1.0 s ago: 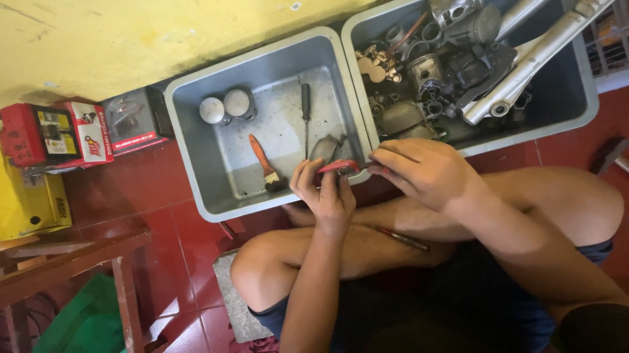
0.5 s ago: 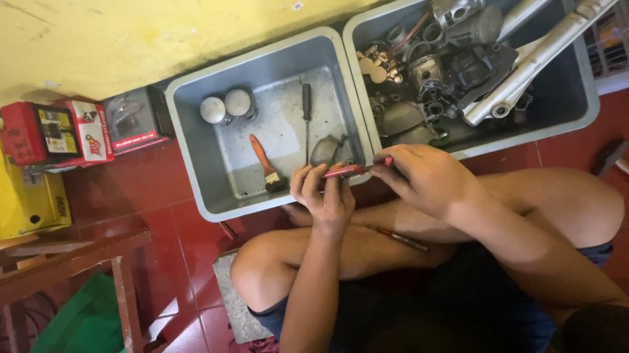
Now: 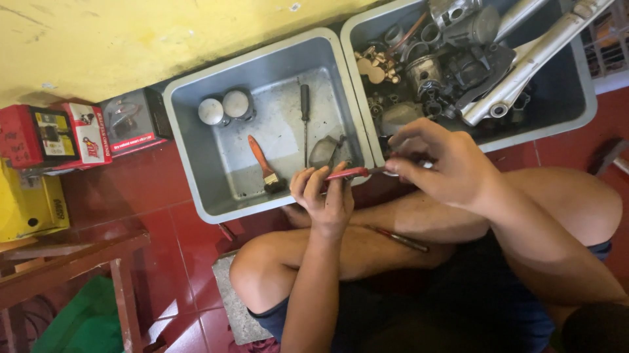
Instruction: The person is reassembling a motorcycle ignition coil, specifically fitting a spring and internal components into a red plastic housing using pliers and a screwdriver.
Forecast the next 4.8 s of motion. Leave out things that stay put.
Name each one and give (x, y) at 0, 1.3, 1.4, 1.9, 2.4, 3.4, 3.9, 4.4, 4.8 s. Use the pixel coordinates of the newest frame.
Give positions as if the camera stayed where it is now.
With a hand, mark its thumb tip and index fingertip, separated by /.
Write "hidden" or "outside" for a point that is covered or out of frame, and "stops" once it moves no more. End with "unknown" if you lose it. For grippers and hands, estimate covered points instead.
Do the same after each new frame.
right hand: (393, 168)/(394, 144) (399, 179)/(396, 150) (394, 176)/(394, 155) (391, 174)/(393, 167) (407, 176)/(394, 167) (402, 181)/(392, 151) (394, 182)/(386, 137) (394, 182)/(391, 141) (395, 166)/(386, 158)

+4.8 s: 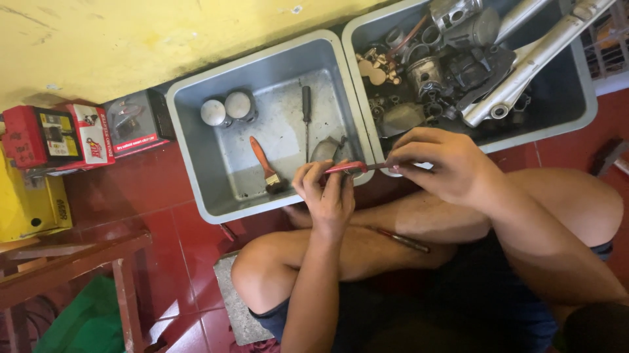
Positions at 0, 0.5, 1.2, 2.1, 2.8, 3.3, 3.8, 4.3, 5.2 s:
left hand: (351, 167)/(347, 164) (353, 168)/(348, 163) (352, 167)/(346, 160) (349, 162)/(350, 165) (346, 162)/(343, 166) (341, 163)/(337, 165) stops
right hand: (396, 166)/(387, 159) (393, 178)/(389, 154) (394, 172)/(389, 165) (397, 160)/(390, 148) (391, 163)/(397, 171) (397, 168)/(384, 153) (389, 152)/(384, 148) (395, 182)/(385, 150) (391, 167)/(382, 153)

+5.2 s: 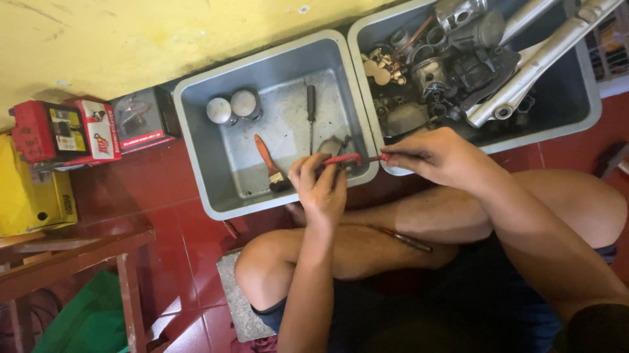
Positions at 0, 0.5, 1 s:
right hand: (392, 166)/(383, 152) (397, 163)/(379, 142) (383, 155)/(384, 159)

